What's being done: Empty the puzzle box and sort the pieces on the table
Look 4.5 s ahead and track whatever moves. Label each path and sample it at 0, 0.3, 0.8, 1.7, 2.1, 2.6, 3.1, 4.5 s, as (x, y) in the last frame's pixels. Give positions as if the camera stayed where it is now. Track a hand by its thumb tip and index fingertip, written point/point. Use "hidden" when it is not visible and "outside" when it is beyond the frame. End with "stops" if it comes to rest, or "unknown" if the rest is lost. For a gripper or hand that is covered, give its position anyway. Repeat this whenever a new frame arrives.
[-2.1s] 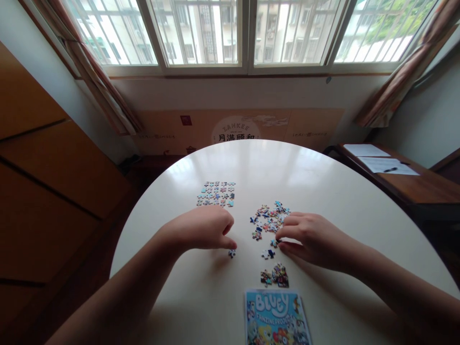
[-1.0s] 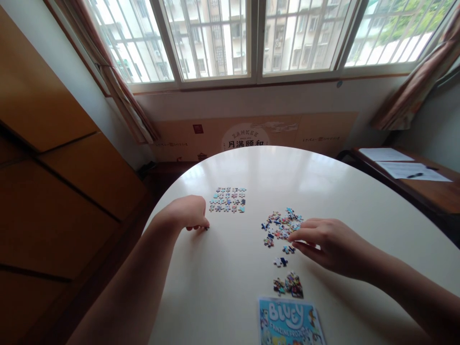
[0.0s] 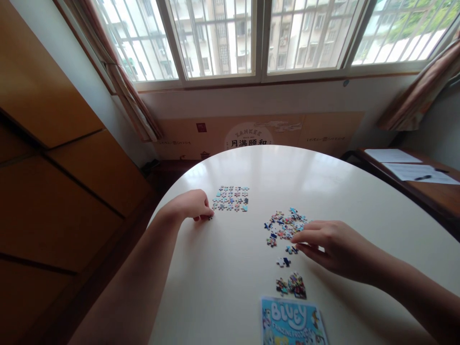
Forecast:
teal and brown puzzle piece: (282, 286) (282, 286) (282, 286) (282, 286) (278, 281) (245, 226) (245, 216) hidden
navy and white puzzle piece: (284, 263) (284, 263) (284, 263) (282, 247) stops
left hand: (211, 217)/(206, 219) (210, 218)/(205, 219) (213, 216)/(204, 216) (264, 271)/(277, 273) (261, 278)/(282, 281) (238, 228)/(245, 227) (240, 218)/(245, 218) (267, 250)/(269, 252)
right hand: (301, 245)/(295, 248) (300, 245)/(294, 248) (301, 244)/(295, 246) (306, 250)/(290, 258) (310, 255)/(292, 261) (308, 248)/(295, 255) (309, 248)/(295, 254) (305, 270)/(301, 273)

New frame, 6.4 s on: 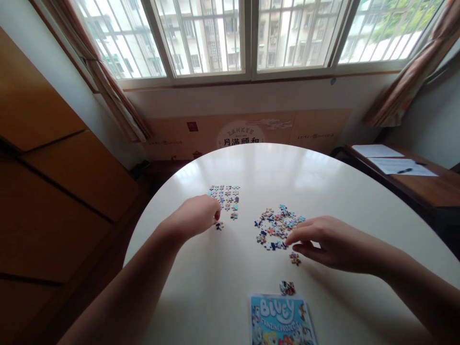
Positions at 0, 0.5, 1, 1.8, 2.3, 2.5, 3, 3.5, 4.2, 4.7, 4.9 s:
dark multicolored puzzle piece: (219, 226) (220, 220) (225, 216) hidden hidden hidden (227, 216) stops
dark blue patterned puzzle piece: hidden hidden hidden hidden (279, 271) (280, 271) (283, 274) (237, 249) (206, 223) (207, 217) (207, 217)
red patterned puzzle piece: hidden hidden hidden hidden hidden hidden (299, 275) (285, 273) stops
left hand: (208, 223)/(214, 225) (213, 217)/(219, 221) (220, 211)/(224, 217) (248, 235)/(249, 242) (248, 240)/(252, 248) (247, 240)/(250, 248) (274, 277)/(288, 283) (229, 249)/(235, 252) (206, 222)/(202, 221) (206, 213)/(196, 210) (209, 214)/(198, 211)
right hand: (298, 249)/(290, 252) (298, 249)/(290, 251) (298, 250)/(290, 252) (295, 293)/(285, 292) (289, 276)/(282, 275) (290, 278)/(286, 279) (301, 272)/(295, 278) (287, 268)/(284, 273) (297, 267)/(281, 279) (298, 254)/(285, 263) (297, 253)/(285, 262)

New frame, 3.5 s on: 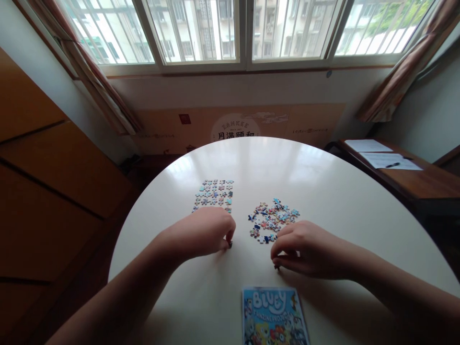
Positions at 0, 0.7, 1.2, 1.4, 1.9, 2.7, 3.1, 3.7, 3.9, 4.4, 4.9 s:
dark blue patterned puzzle piece: (229, 243) (198, 219) (199, 212) stops
pale blue puzzle piece: hidden (270, 261) (270, 261) (270, 261) (270, 261) (264, 262) (249, 253) (237, 244) (234, 241) (225, 235) (219, 230)
red patterned puzzle piece: (277, 266) (274, 268) (274, 268) (274, 268) (274, 268) (267, 269) (250, 260) (233, 251) (225, 240) (225, 244) (218, 240)
left hand: (222, 244)/(228, 247) (198, 217)/(194, 217) (198, 208)/(187, 206) (201, 209)/(189, 206) (194, 209)/(179, 209) (207, 217)/(188, 212) (248, 250)/(223, 249) (233, 247)/(217, 237) (228, 238)/(212, 228) (224, 243)/(226, 238) (217, 237)/(221, 234)
right hand: (279, 262)/(276, 266) (288, 260)/(273, 272) (290, 248)/(277, 257) (289, 246)/(277, 255) (291, 245)/(278, 251) (282, 258)/(263, 271) (314, 203)/(293, 203) (308, 206)/(290, 205) (309, 201)/(292, 199) (308, 196)/(297, 190) (306, 201)/(295, 199)

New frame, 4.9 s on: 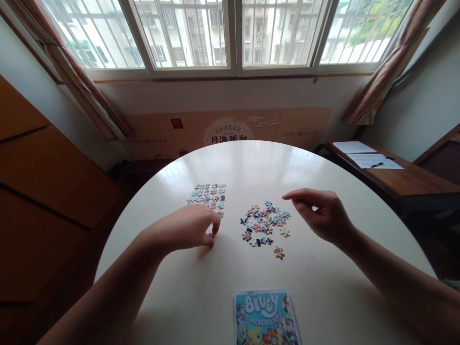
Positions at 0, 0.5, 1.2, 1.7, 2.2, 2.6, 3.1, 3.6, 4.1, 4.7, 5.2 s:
pale blue puzzle piece: (211, 237) (186, 214) hidden hidden hidden hidden hidden hidden hidden hidden hidden
red patterned puzzle piece: (211, 246) (204, 235) (199, 226) (201, 219) hidden hidden hidden hidden hidden hidden (202, 215)
left hand: (209, 243)/(213, 240) (191, 223)/(191, 222) (198, 226)/(201, 223) (199, 219)/(202, 218) (227, 208)/(228, 210) (236, 216)/(249, 211) (230, 211)/(243, 205) (231, 213)/(244, 220) (227, 213)/(243, 214) (239, 219)/(251, 214) (250, 222)/(256, 218)
right hand: (295, 203)/(285, 202) (295, 205)/(285, 204) (295, 207)/(284, 208) (294, 206)/(284, 205) (282, 203)/(271, 199) (273, 204)/(265, 198) (270, 208)/(260, 200) (275, 205)/(264, 207) (276, 207)/(264, 208) (277, 203)/(267, 211) (269, 213)/(265, 210)

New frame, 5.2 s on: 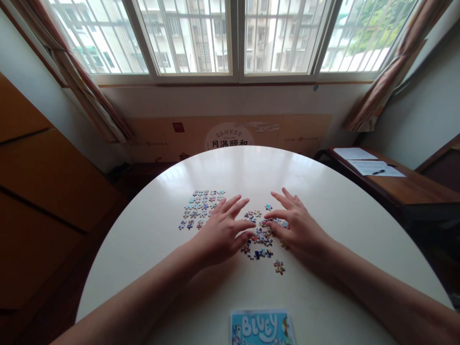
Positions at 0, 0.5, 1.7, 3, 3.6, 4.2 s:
reddish multicolored puzzle piece: hidden (263, 224) (278, 206) hidden (277, 207) (277, 207)
orange and blue puzzle piece: hidden hidden hidden (273, 218) (277, 216) (284, 211)
right hand: (270, 224)/(266, 220) (267, 224)/(267, 224) (280, 206)/(282, 205) (276, 221)/(272, 217) (277, 216)/(277, 216) (295, 203)/(285, 203)

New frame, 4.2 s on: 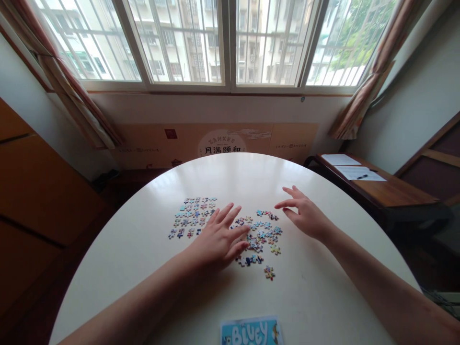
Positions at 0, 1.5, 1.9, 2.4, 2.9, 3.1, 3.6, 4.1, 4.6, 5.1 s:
small multicolored puzzle piece: hidden hidden hidden hidden hidden hidden (255, 244) (255, 245) (260, 235) (201, 199)
left hand: (246, 244)/(250, 231) (242, 242)/(246, 232) (244, 247)/(250, 236) (244, 245)/(247, 234) (223, 238)/(241, 245) (222, 237)/(241, 244) (224, 237)/(239, 244) (223, 236)/(240, 241) (243, 239)/(248, 235) (199, 199)/(204, 197)
right hand: (284, 209)/(275, 209) (280, 232)/(274, 235) (275, 237)/(263, 238) (277, 235)/(263, 236) (276, 238)/(260, 244) (277, 234)/(260, 236) (258, 250)/(255, 245) (257, 250)/(260, 246) (262, 240)/(264, 239) (277, 220)/(271, 207)

